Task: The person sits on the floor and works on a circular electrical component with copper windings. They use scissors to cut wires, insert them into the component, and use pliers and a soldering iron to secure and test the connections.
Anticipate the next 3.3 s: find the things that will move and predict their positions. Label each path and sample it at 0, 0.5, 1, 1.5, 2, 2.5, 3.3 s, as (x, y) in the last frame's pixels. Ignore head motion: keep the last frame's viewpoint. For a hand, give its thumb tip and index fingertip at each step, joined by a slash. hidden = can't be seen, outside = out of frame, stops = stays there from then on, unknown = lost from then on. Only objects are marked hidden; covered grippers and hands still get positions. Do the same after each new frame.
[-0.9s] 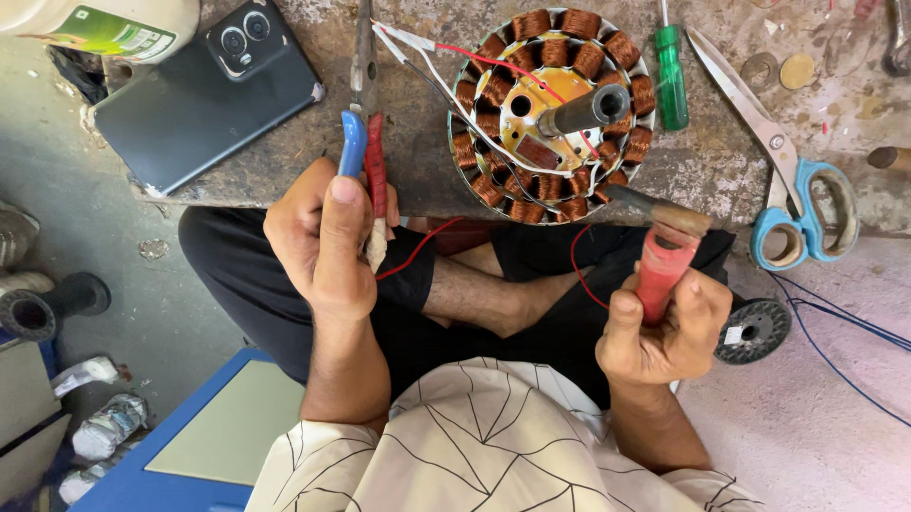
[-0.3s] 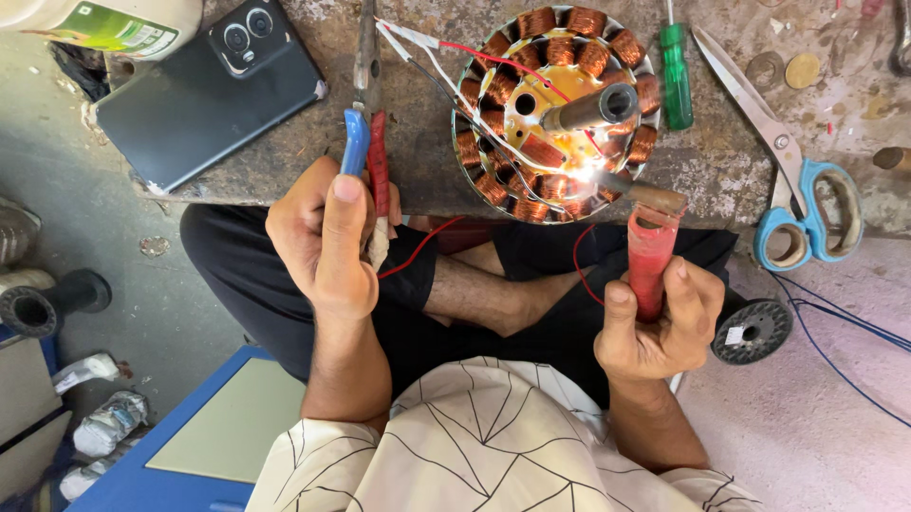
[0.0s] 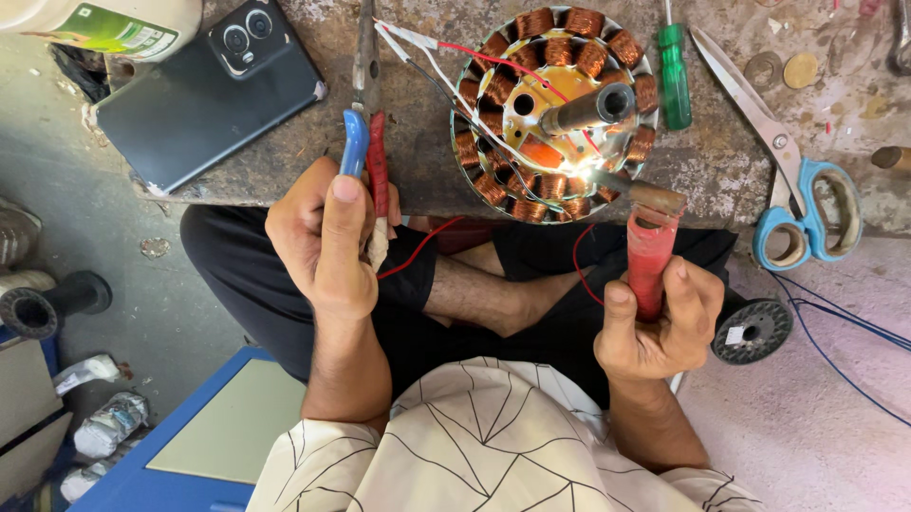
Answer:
red-handled soldering tool: (651, 245) (681, 272) (636, 280) (640, 279) (638, 277) (638, 276) (662, 271)
right hand: (613, 285)/(679, 266) (636, 300)/(713, 299) (605, 306)/(665, 300) (612, 307)/(668, 302) (612, 307)/(668, 302) (614, 308)/(669, 302) (627, 308)/(691, 299)

